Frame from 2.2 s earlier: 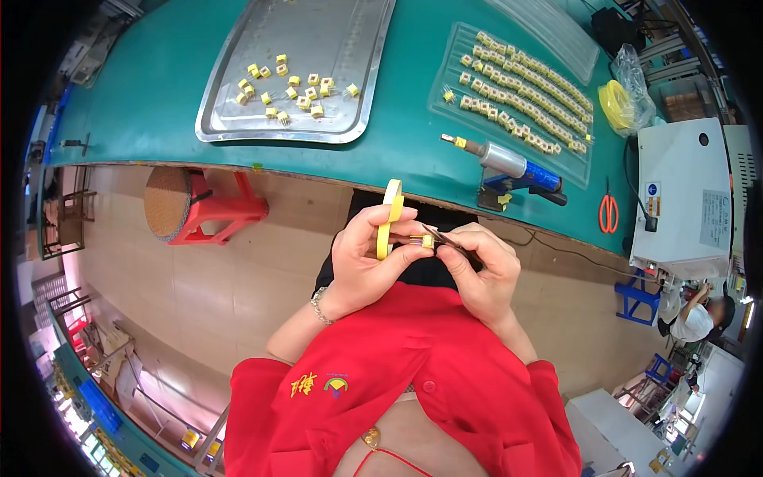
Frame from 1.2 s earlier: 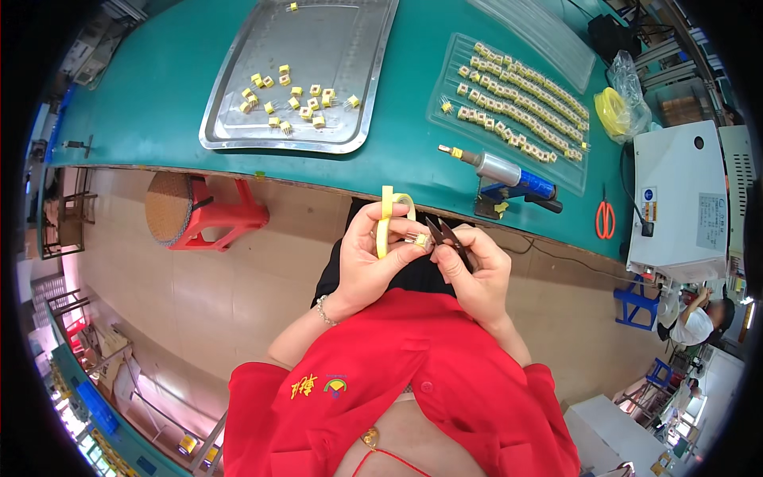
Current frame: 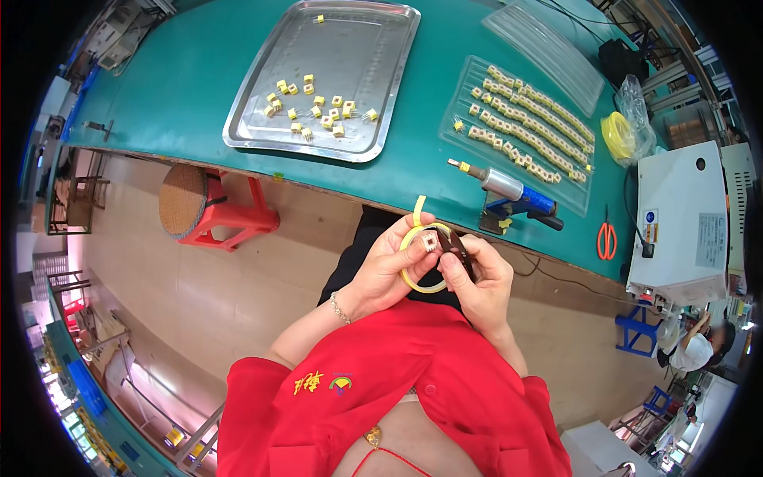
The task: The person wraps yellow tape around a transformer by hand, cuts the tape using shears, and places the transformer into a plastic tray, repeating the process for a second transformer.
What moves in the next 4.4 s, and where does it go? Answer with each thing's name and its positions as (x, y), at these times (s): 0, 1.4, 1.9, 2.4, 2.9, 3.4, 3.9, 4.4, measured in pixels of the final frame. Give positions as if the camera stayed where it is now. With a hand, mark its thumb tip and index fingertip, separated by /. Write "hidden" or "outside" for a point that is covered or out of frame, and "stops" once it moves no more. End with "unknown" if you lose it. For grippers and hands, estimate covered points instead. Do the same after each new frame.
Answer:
yellow tape roll: (426, 258) (387, 215) (405, 144) (410, 136) (400, 152) (426, 255) (437, 239) (436, 219)
dark thread shears: (455, 252) (496, 242) (498, 249) (490, 242) (497, 251) (491, 227) (506, 230) (501, 144)
small yellow transformer: (430, 241) (429, 232) (444, 161) (447, 158) (456, 164) stops
left hand: (421, 242)/(429, 218) (422, 241)/(406, 208) (430, 171)/(422, 136) (428, 169)/(423, 141) (430, 177)/(416, 137) (427, 265)/(446, 249) (440, 254)/(450, 216) (433, 251)/(451, 218)
right hand: (445, 262)/(443, 246) (462, 247)/(467, 237) (471, 249)/(473, 244) (464, 247)/(466, 242) (478, 239)/(470, 235) (461, 239)/(459, 224) (477, 219)/(483, 216) (472, 155)/(478, 156)

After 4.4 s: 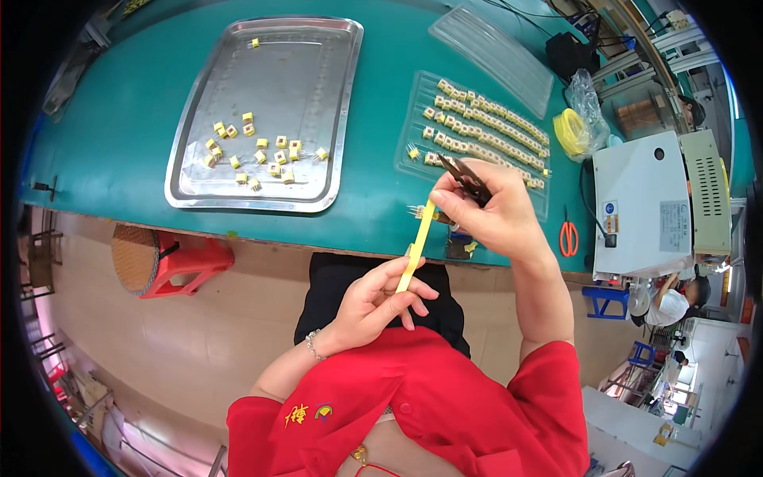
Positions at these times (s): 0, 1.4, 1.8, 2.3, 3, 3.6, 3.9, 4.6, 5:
yellow tape roll: (408, 270) (404, 263) (407, 257) (415, 245) (416, 235) (409, 242) (412, 236) stops
dark thread shears: (467, 181) (539, 223) (553, 275) (548, 213) (541, 239) (442, 235) (459, 240) (456, 200) (457, 203)
black winder crank handle: hidden (521, 237) (520, 271) (516, 209) hidden hidden hidden hidden hidden
left hand: (406, 293)/(419, 256) (398, 280)/(408, 249) (397, 267)/(401, 236) (402, 254)/(397, 218) (408, 233)/(386, 173) (419, 217)/(414, 175) (414, 215)/(410, 177) (420, 220)/(410, 177) (419, 220)/(411, 178)
right hand: (437, 197)/(443, 196) (528, 212)/(518, 206) (536, 267)/(524, 262) (527, 202)/(522, 199) (506, 232)/(508, 221) (452, 222)/(452, 214) (455, 224)/(451, 212) (438, 214)/(438, 204) (440, 217)/(438, 205)

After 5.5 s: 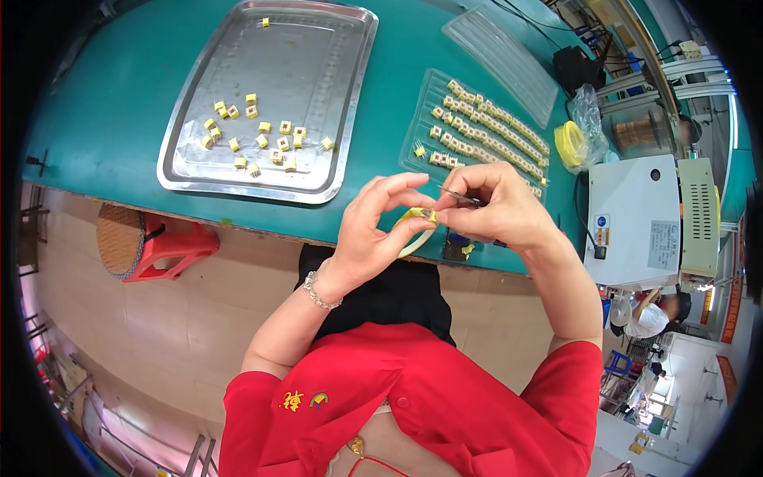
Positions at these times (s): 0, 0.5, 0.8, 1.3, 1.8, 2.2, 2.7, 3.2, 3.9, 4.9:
yellow tape roll: (412, 235) (415, 236) (413, 236) (415, 234) (407, 249) (398, 247) (400, 243) (399, 237) (403, 231) (410, 230)
dark thread shears: (464, 197) (464, 176) (459, 175) (460, 177) (525, 265) (533, 290) (541, 219) (555, 291) (526, 233) (566, 252)
black winder crank handle: hidden hidden hidden hidden (498, 249) (515, 269) (515, 203) (529, 272) (500, 221) (537, 221)
left hand: (427, 221)/(423, 179) (423, 221)/(417, 177) (421, 222)/(414, 177) (424, 220)/(416, 174) (392, 248)/(399, 219) (393, 271)/(389, 233) (400, 264)/(391, 225) (400, 256)/(392, 218) (398, 249)/(392, 215) (403, 239)/(400, 206)
right hand: (448, 220)/(449, 212) (446, 216)/(446, 206) (445, 217)/(443, 208) (441, 214)/(443, 206) (514, 251)/(499, 249) (517, 276)/(520, 265) (525, 204)/(526, 198) (538, 277)/(541, 269) (514, 215)/(511, 216) (554, 227)/(554, 221)

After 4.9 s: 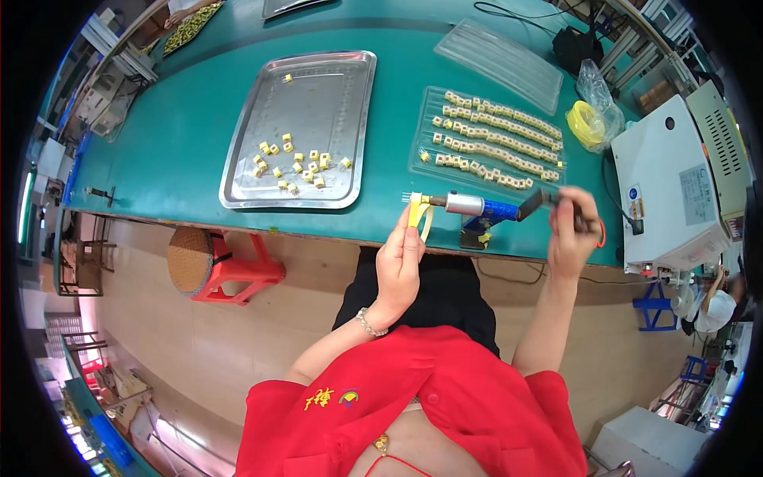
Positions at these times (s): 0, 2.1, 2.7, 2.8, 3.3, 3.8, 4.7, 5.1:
yellow tape roll: (421, 223) (391, 186) (305, 186) (312, 201) (313, 225) (214, 180) (395, 263) (386, 264)
dark thread shears: (581, 222) (497, 238) (508, 283) (504, 281) (468, 283) (478, 289) (542, 186) (589, 220)
small yellow transformer: (415, 199) (415, 199) (298, 180) (294, 195) (287, 226) hidden hidden hidden
small yellow transformer: (528, 184) (528, 184) (528, 184) (528, 184) (528, 184) (528, 184) (529, 185) (550, 211)
black winder crank handle: (545, 198) (523, 226) stops
left hand: (413, 230)/(411, 204) (418, 205)/(403, 169) (299, 182)/(286, 166) (286, 198)/(284, 175) (276, 227)/(283, 201) (231, 169)/(219, 158) (401, 273)/(403, 253) (397, 277)/(399, 253)
right hand: (562, 199)/(560, 192) (493, 239)/(497, 212) (490, 268)/(492, 258) (483, 268)/(484, 260) (448, 272)/(448, 266) (456, 276)/(456, 269) (528, 192)/(535, 181) (553, 213)/(555, 205)

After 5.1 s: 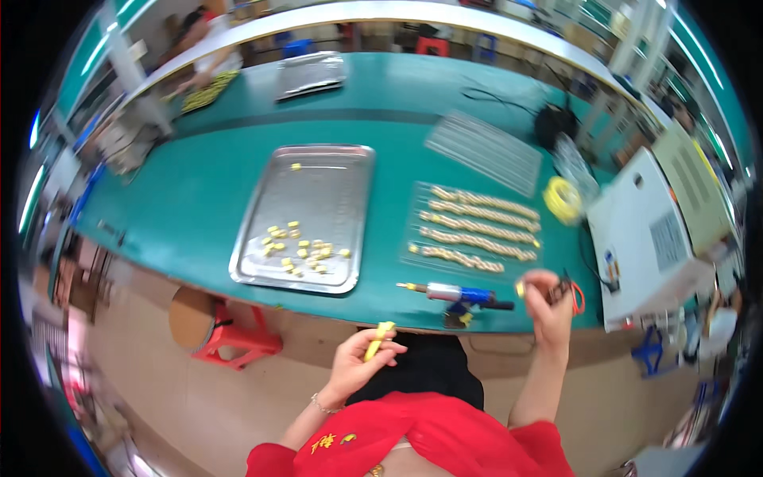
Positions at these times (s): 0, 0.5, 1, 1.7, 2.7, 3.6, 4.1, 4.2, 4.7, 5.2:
yellow tape roll: (378, 341) (390, 357) (384, 342) stops
dark thread shears: (559, 290) (448, 357) (449, 343) (459, 349) (458, 343) (456, 346) stops
small yellow transformer: (521, 289) (417, 387) (412, 365) (408, 360) stops
left hand: (388, 352)/(390, 332) (406, 380)/(407, 347) (403, 369)/(398, 337) (405, 364)/(401, 334) (409, 361)/(405, 348) (413, 364)/(408, 353) (404, 358)/(396, 332) (404, 359)/(397, 333) stops
right hand: (525, 289)/(528, 281) (419, 380)/(413, 342) (419, 360)/(412, 341) (422, 362)/(418, 352) (423, 356)/(424, 352) (422, 360)/(424, 360) (429, 357)/(429, 347) (425, 362)/(426, 349) stops

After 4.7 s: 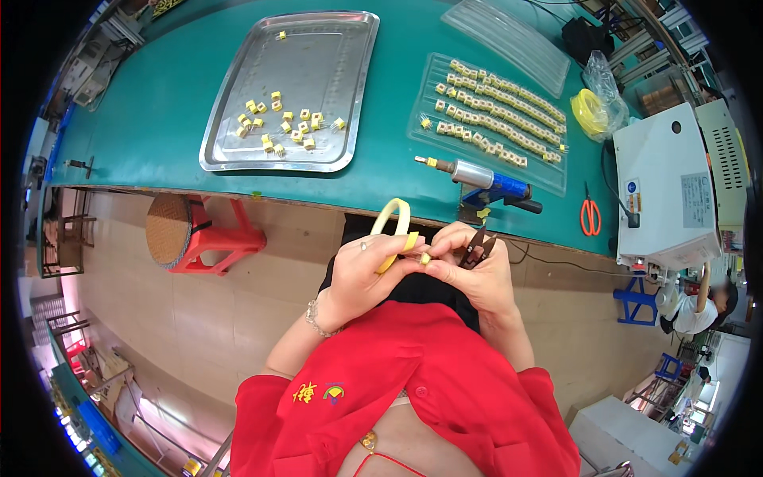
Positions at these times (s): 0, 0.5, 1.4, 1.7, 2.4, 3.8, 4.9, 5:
left hand: (414, 259)/(414, 232) (413, 260)/(410, 229) (420, 268)/(414, 239) (423, 270)/(413, 241) (420, 258)/(415, 230) (409, 254)/(393, 203) (414, 272)/(416, 233) (416, 272)/(419, 235)

